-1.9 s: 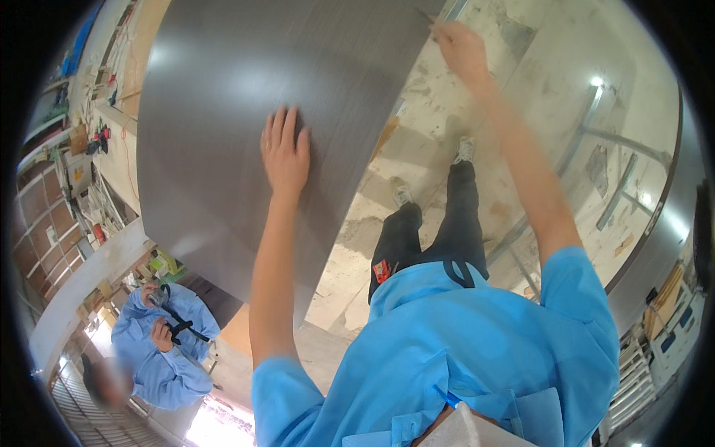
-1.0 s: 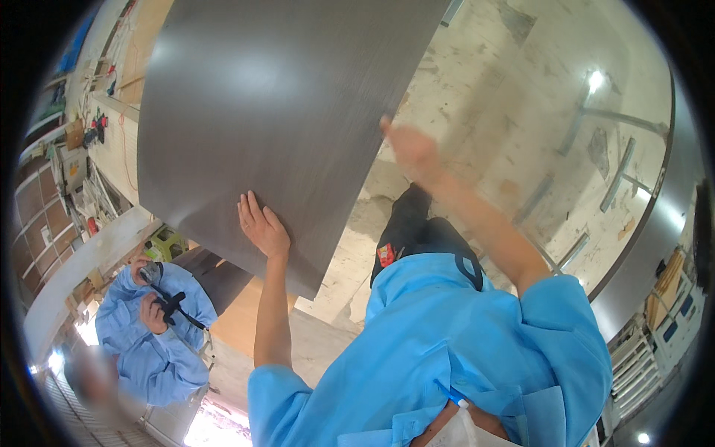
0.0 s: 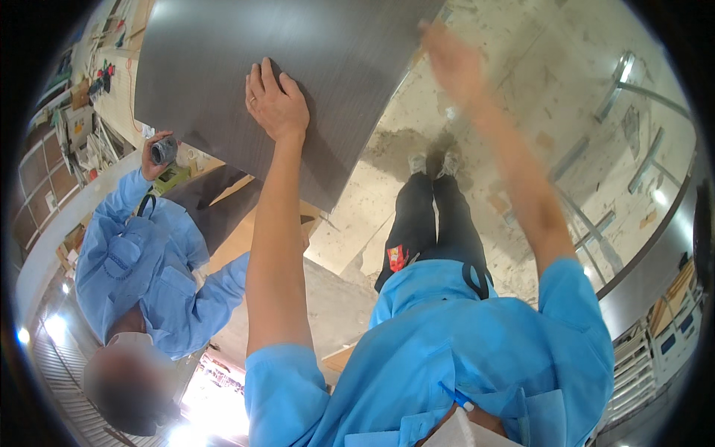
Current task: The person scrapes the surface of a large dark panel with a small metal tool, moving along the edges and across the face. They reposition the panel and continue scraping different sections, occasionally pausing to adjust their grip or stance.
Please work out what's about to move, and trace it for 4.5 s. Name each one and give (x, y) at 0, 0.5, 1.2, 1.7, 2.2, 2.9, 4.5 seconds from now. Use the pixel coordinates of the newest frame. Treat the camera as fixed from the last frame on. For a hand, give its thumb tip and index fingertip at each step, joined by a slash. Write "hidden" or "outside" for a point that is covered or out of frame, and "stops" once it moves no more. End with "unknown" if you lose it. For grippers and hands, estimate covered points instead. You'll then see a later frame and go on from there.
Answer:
small metal scraper blade: (423, 27) (392, 79) (444, 207) (520, 225) (561, 205) (516, 276) (570, 353)
left hand: (284, 74)/(265, 59) (286, 63)/(258, 50) (384, 235)/(384, 225) (468, 200)/(467, 185) (559, 203)/(559, 198) (603, 274)/(605, 284) (560, 346)/(564, 347)
right hand: (424, 47)/(414, 28) (393, 103)/(385, 83) (440, 222)/(442, 220) (516, 233)/(512, 229) (554, 219)/(555, 211) (518, 272)/(510, 267) (568, 352)/(569, 352)

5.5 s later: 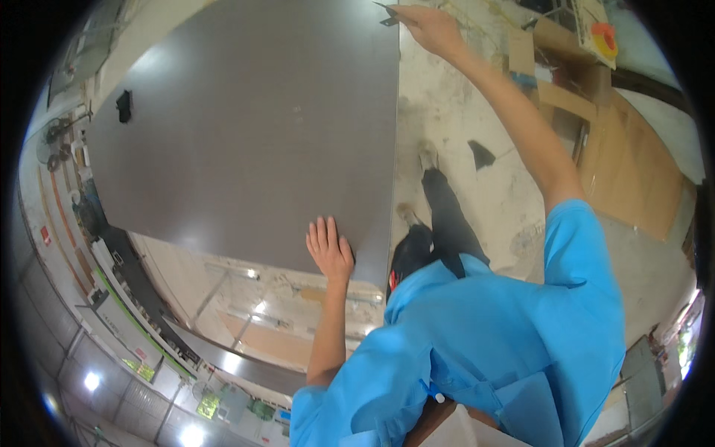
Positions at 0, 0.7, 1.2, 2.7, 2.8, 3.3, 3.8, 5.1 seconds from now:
small metal scraper blade: (385, 7) (380, 266) (421, 7) (526, 79) (536, 72) outside outside (153, 36)
left hand: (343, 237)/(331, 218) (331, 239)/(316, 222) (394, 182)/(390, 155) (398, 117)/(384, 91) (404, 70)/(389, 43) outside (254, 5)/(233, 17) (151, 71)/(143, 87)
right hand: (401, 17)/(390, 9) (398, 279)/(378, 268) (419, 16)/(416, 12) (527, 81)/(523, 78) (538, 75)/(535, 77) outside/(528, 6) outside (154, 27)/(158, 27)

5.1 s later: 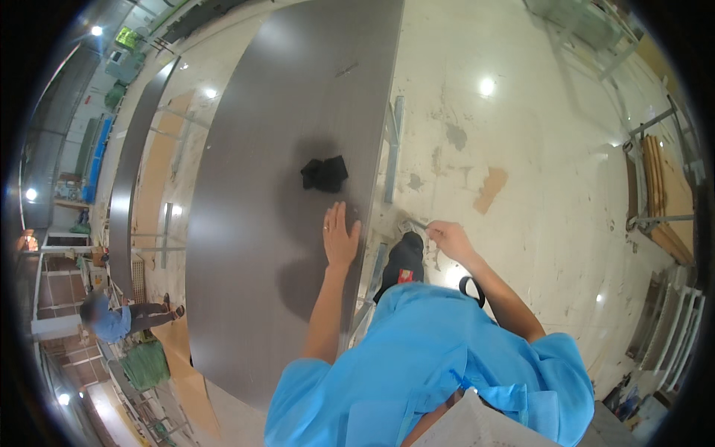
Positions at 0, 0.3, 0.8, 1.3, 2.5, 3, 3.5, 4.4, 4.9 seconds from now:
small metal scraper blade: (417, 222) (430, 138) (403, 25) outside (400, 9) (398, 26) (397, 54) (401, 2) (401, 11)
black cloth: (324, 174) (291, 129) (275, 117) stops
left hand: (357, 221)/(344, 203) (319, 143)/(312, 135) (397, 24)/(397, 22) outside (394, 8)/(394, 8) (392, 26)/(391, 24) (388, 52)/(388, 52) (396, 2)/(394, 2) (394, 9)/(393, 9)
right hand: (428, 229)/(428, 230) (440, 148)/(438, 150) (411, 26)/(411, 28) outside (409, 12)/(406, 10) (405, 28)/(404, 27) (408, 58)/(405, 56) (406, 1)/(407, 3) (407, 13)/(408, 14)

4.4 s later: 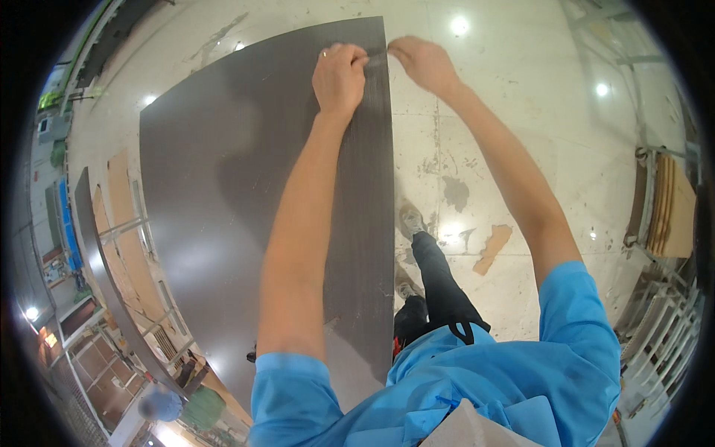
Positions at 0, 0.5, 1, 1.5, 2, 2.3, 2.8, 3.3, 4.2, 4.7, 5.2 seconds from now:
small metal scraper blade: (378, 53) (380, 80) (387, 180) (392, 285) (388, 333) (389, 240) (386, 310) (387, 361) (388, 308) (386, 361) (385, 392)
left hand: (365, 57)/(362, 54) (366, 85)/(364, 85) (374, 185)/(372, 185) (379, 291)/(378, 291) (374, 339)/(376, 339) (379, 251)/(375, 247) (376, 319)/(375, 319) (377, 368)/(376, 368) (378, 316)/(375, 314) (377, 367)/(375, 367) (378, 399)/(377, 398)
right hand: (389, 47)/(391, 45) (395, 81)/(395, 77) (399, 172)/(399, 167) (406, 283)/(405, 279) (406, 327)/(398, 322) (406, 236)/(401, 231) (398, 307)/(398, 301) (400, 357)/(396, 355) (401, 306)/(399, 298) (396, 358)/(396, 353) (397, 389)/(394, 387)

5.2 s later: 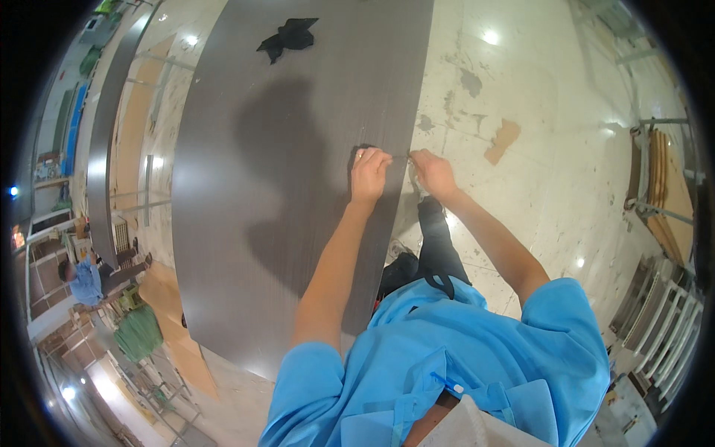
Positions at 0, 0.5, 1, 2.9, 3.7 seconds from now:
small metal scraper blade: (400, 155) (385, 194) (342, 183) (353, 183) (339, 221)
left hand: (388, 160)/(387, 159) (328, 255)/(317, 234) outside unknown
right hand: (416, 163)/(411, 157) (404, 198)/(402, 195) (365, 192)/(366, 188) (366, 187)/(371, 186) (362, 224)/(361, 219)

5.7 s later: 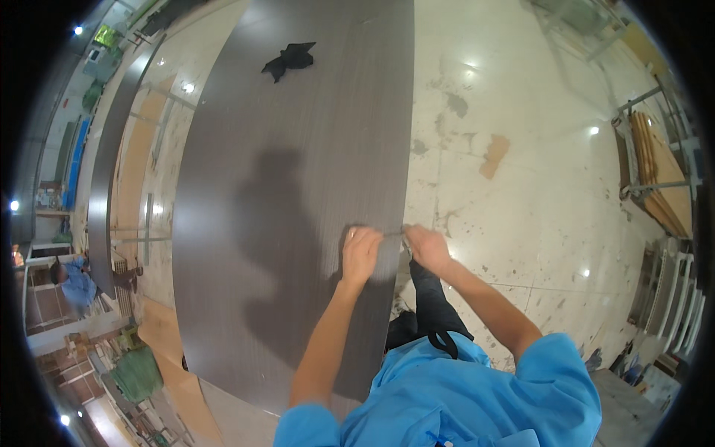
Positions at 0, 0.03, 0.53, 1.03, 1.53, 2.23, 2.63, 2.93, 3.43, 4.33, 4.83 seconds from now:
small metal scraper blade: (393, 234) (392, 241) (407, 113) (402, 142) (405, 124) (390, 267) (380, 322) (387, 287) (394, 229) (375, 354) (368, 394)
left hand: (379, 238)/(378, 236) (378, 244)/(378, 243) (396, 114)/(394, 113) (390, 139)/(390, 138) (393, 125)/(393, 124) (376, 272)/(377, 271) (368, 327)/(369, 325) (372, 293)/(372, 292) (382, 233)/(381, 231) (364, 360)/(363, 358) (355, 402)/(357, 400)
right hand: (407, 237)/(404, 229) (406, 244)/(404, 237) (418, 117)/(418, 115) (416, 147)/(415, 144) (416, 128)/(416, 126) (403, 268)/(401, 263) (395, 323)/(392, 318) (402, 290)/(401, 287) (407, 229)/(406, 225) (386, 353)/(386, 350) (382, 395)/(378, 392)

